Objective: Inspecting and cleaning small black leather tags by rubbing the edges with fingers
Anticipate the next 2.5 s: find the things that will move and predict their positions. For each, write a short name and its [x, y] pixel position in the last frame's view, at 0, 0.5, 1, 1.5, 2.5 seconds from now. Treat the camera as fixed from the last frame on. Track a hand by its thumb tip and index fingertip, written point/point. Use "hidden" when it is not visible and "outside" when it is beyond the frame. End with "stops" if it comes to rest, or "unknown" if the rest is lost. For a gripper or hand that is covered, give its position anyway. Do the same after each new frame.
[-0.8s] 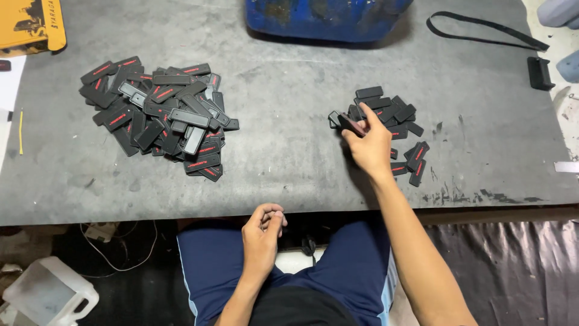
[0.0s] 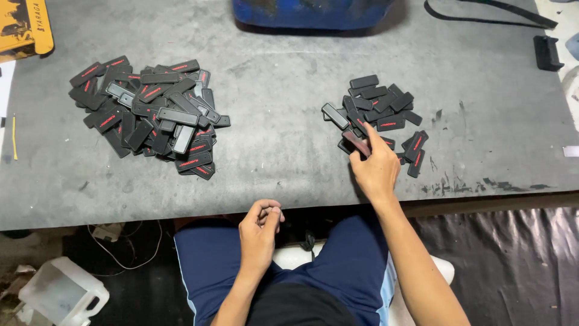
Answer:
small black leather tag: [356, 143] [294, 195] [287, 221] [286, 226] [287, 215]
left hand: [277, 210]/[281, 208] [283, 178]/[293, 194] [285, 192]/[292, 212] [287, 193]/[296, 215] [289, 195]/[291, 217]
right hand: [360, 154]/[366, 124] [323, 203]/[328, 175] [304, 208]/[297, 192] [304, 213]/[294, 195] [308, 249]/[281, 235]

